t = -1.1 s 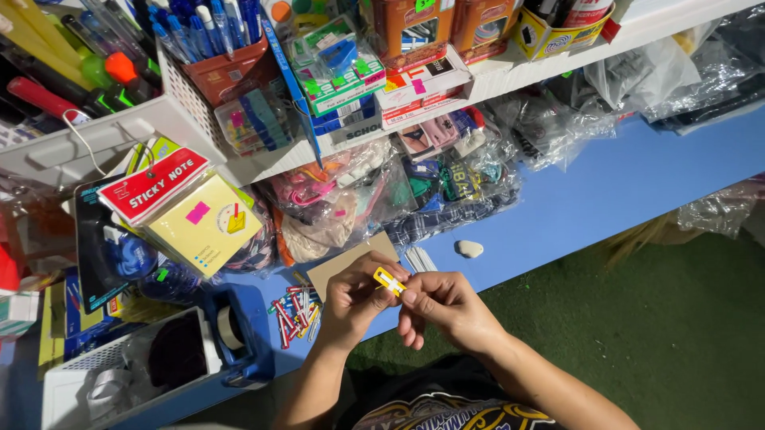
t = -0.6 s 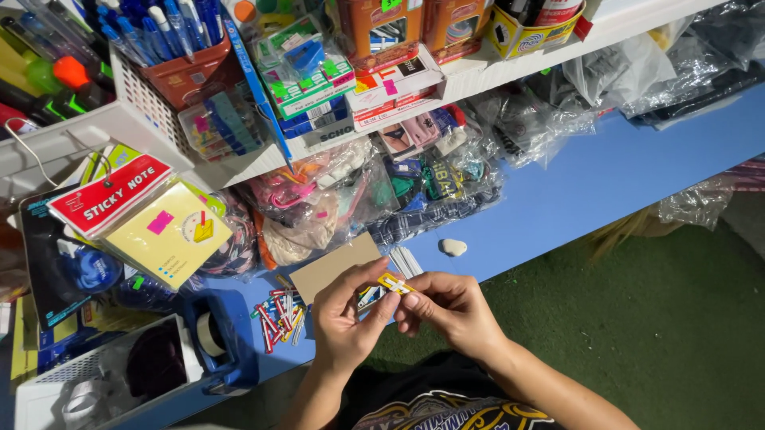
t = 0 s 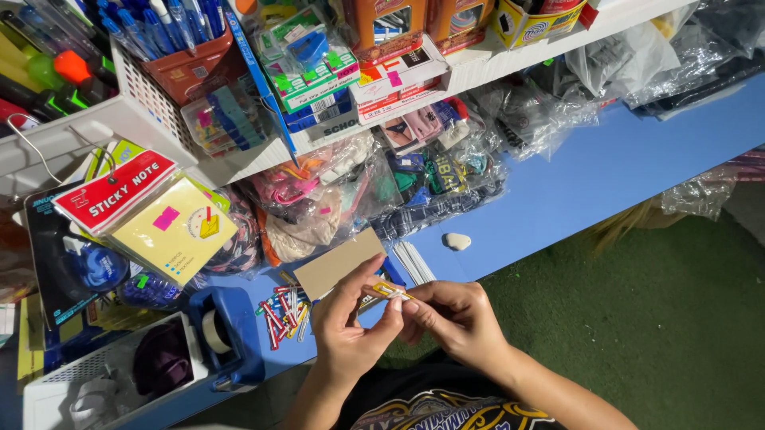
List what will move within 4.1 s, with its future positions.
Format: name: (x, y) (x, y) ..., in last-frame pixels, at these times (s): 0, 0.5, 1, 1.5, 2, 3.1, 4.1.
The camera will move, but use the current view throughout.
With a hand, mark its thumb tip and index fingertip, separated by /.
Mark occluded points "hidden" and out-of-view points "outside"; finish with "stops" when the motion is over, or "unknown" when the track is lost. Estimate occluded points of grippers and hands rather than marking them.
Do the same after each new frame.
yellow and white plastic paper fastener: (388, 290) (406, 289) (401, 301) (392, 306) (390, 297) (376, 291) (380, 290)
left hand: (397, 299)/(379, 256) (408, 300)/(410, 281) (410, 306)/(407, 289) (401, 319)/(398, 300) (397, 309)/(398, 293) (386, 304)/(390, 289) (393, 305)/(399, 293)
right hand: (409, 306)/(401, 308) (425, 291)/(420, 307) (416, 299)/(409, 315) (409, 306)/(403, 325) (413, 307)/(402, 322) (404, 303)/(404, 299) (411, 302)/(413, 299)

